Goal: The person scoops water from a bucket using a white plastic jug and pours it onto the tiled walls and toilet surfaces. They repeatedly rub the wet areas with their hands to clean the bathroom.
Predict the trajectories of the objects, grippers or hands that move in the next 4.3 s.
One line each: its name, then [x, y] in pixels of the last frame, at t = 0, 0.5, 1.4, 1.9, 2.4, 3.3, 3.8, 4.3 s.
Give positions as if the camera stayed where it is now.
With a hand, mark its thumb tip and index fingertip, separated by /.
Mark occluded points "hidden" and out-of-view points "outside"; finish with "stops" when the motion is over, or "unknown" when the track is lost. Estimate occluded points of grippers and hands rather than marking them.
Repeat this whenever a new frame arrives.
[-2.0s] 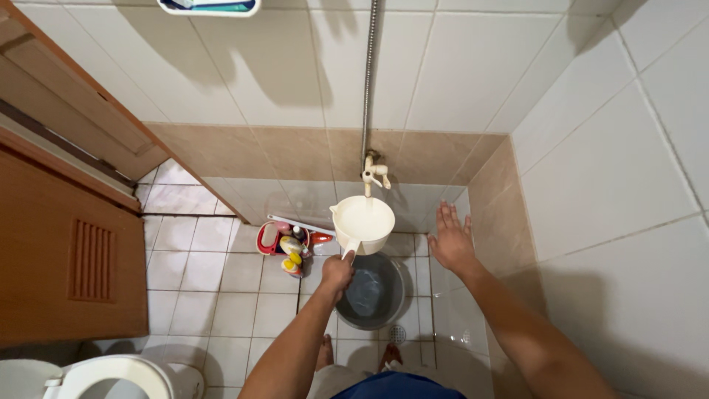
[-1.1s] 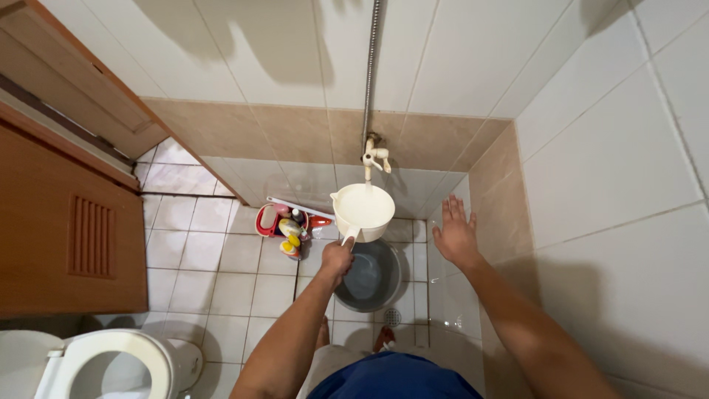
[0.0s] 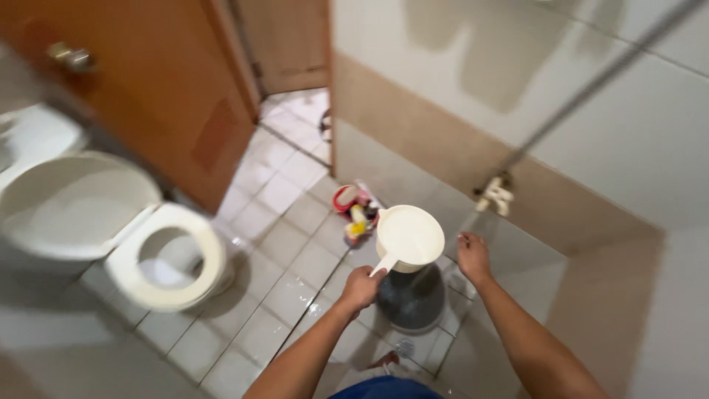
white plastic jug: [409, 237] [222, 265] [89, 316] hidden hidden outside outside [133, 309]
left hand: [383, 270]/[380, 283] [224, 307]/[228, 314] [119, 348]/[118, 356] unknown
right hand: [459, 235]/[462, 234] [279, 206]/[277, 211] [110, 268]/[112, 280] [86, 258]/[71, 250] [90, 294]/[71, 278] [47, 225]/[25, 205] [72, 229]/[66, 220] [216, 247]/[217, 245]

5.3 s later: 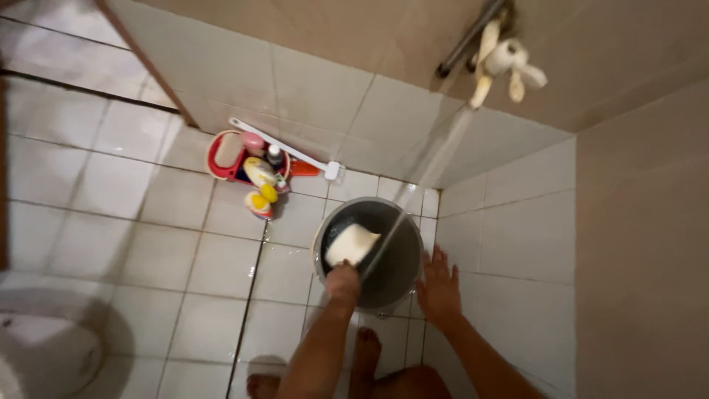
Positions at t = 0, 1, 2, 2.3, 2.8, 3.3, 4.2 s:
white plastic jug: [351, 245] [455, 283] hidden hidden hidden hidden hidden
left hand: [346, 270]/[340, 264] [434, 347]/[430, 324] unknown
right hand: [416, 279]/[425, 252] [481, 225]/[480, 212] outside outside unknown

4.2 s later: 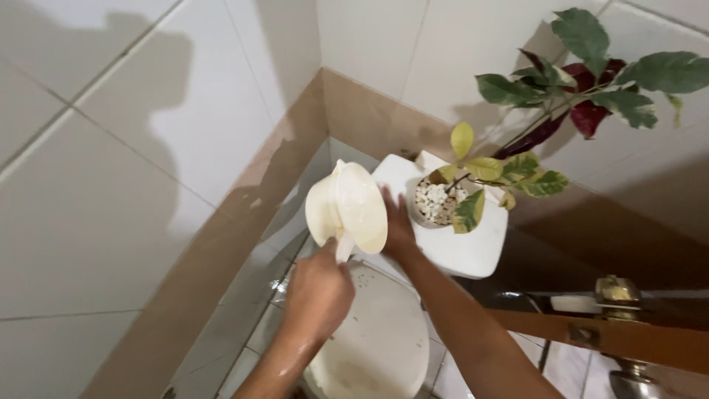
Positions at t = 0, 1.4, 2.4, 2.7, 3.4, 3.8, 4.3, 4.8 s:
white plastic jug: [347, 208] [420, 247] [430, 237] [402, 236] [401, 211] [368, 188] [358, 233] [345, 301]
left hand: [342, 266]/[332, 241] [398, 310]/[387, 284] [404, 320]/[390, 282] [395, 317]/[381, 281] [374, 323]/[369, 281] [348, 273]/[342, 247] [331, 278]/[336, 274] [314, 336]/[318, 337]
right hand: [368, 231]/[373, 197] [461, 232]/[486, 216] [479, 233]/[505, 233] [452, 244]/[478, 229] [454, 227]/[477, 212] [460, 244]/[490, 230] [440, 292]/[471, 280] [436, 375]/[474, 361]

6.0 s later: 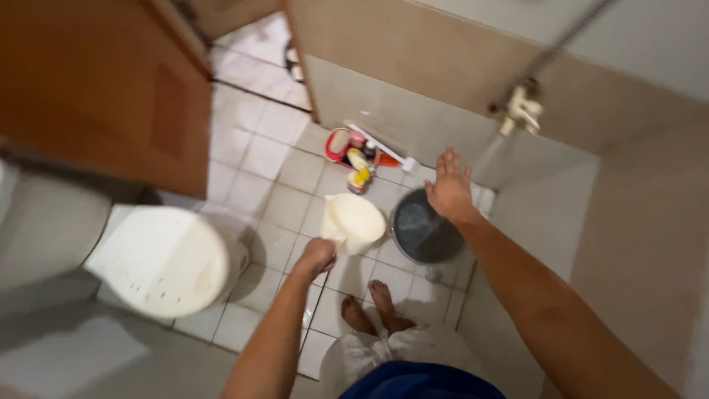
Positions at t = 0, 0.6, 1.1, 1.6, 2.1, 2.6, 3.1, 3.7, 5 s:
white plastic jug: [353, 223] [423, 224] [411, 213] [424, 230] [460, 229] [547, 240] [519, 269] [577, 311] [540, 256]
left hand: [331, 245]/[333, 252] [415, 238]/[411, 238] [406, 229]/[400, 229] [409, 238]/[405, 239] [430, 248]/[427, 244] [500, 250]/[487, 235] [487, 277]/[465, 260] [526, 288]/[505, 294] [507, 251]/[489, 253]
right hand: [427, 182]/[442, 154] [488, 209]/[508, 188] [466, 225]/[484, 214] [463, 237]/[482, 229] [483, 238]/[504, 226] [544, 247]/[559, 224] [561, 287]/[574, 252] [570, 331]/[593, 283] [563, 332]/[574, 295]

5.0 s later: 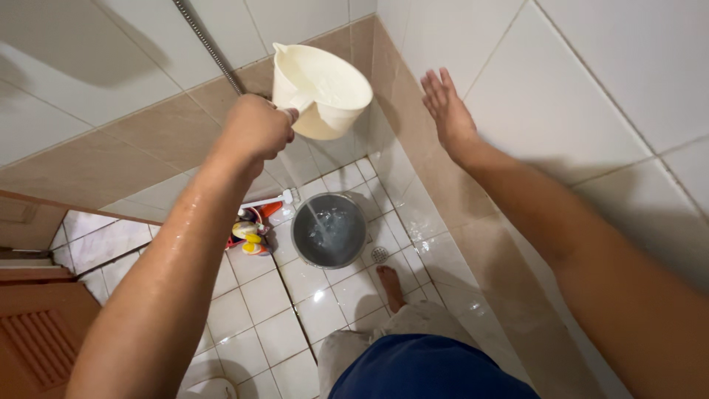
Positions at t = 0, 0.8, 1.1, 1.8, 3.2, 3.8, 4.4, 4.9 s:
white plastic jug: [321, 91] [370, 84] [320, 94] [388, 76] [336, 113] [373, 85] [321, 118] [392, 107]
left hand: [297, 112]/[293, 127] [332, 106]/[329, 125] [306, 114]/[295, 125] [342, 92]/[340, 114] [294, 113]/[292, 130] [333, 90]/[324, 87] [296, 121]/[284, 130] [355, 125]/[341, 123]
right hand: [442, 125]/[422, 93] [441, 83]/[424, 49] [440, 89]/[424, 52] [447, 120]/[430, 90] [465, 118]/[457, 70] [467, 144]/[454, 101] [469, 148]/[459, 105] [471, 141]/[458, 103]

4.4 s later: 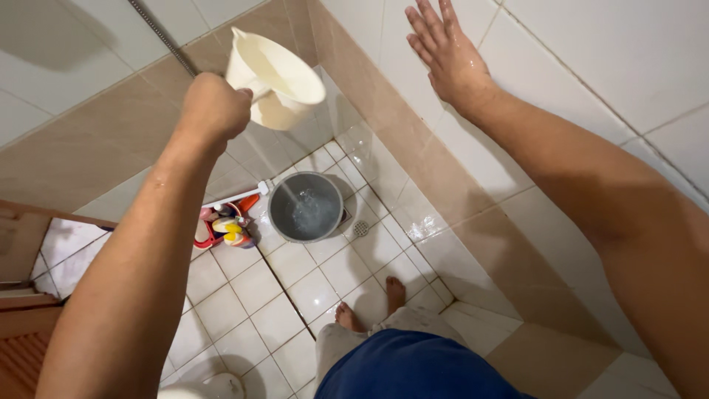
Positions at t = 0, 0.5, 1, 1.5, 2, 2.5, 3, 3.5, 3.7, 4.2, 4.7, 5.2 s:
white plastic jug: [275, 80] [344, 35] [276, 77] [329, 19] [225, 62] [232, 161] [234, 141] [240, 140] [250, 138] [241, 121] [273, 133] [296, 142]
cream plastic faucet handle: hidden [204, 90] [204, 90] [204, 90] [204, 90] [204, 90] [182, 43] [185, 29] stops
left hand: [249, 89]/[240, 103] [312, 65]/[297, 69] [236, 86]/[240, 104] [296, 24]/[298, 33] [222, 122]/[216, 120] [213, 176]/[212, 185] [234, 159]/[237, 169] [241, 156]/[243, 167] [251, 158]/[253, 170] [250, 153]/[261, 164] [283, 155]/[282, 170] [306, 163]/[298, 164]
right hand: [431, 72]/[409, 30] [431, 65]/[407, 29] [426, 70]/[402, 32] [411, 58]/[386, 25] [415, 38]/[394, 12] [296, 10]/outside [201, 55]/[204, 49] [199, 52]/[202, 49] [222, 51]/[209, 32] [258, 29]/outside [326, 34]/outside [359, 70]/[347, 46]

